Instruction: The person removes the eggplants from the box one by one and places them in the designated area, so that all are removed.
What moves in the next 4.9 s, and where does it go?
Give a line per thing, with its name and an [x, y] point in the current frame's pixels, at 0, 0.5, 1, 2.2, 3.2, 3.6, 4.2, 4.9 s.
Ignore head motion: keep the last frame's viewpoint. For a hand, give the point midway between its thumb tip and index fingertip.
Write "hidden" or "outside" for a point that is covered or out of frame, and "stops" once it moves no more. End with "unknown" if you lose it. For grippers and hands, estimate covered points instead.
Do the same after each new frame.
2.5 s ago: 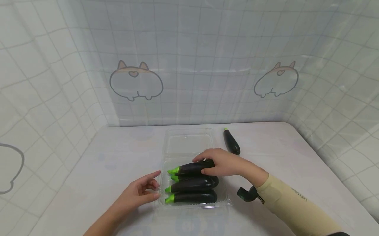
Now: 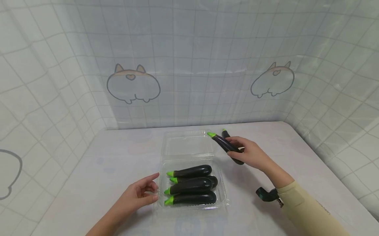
dark eggplant with green stem: [227, 147] [235, 144] [242, 141] [249, 140] stops
right hand: [222, 147] [231, 143] [238, 139] [246, 137] stops

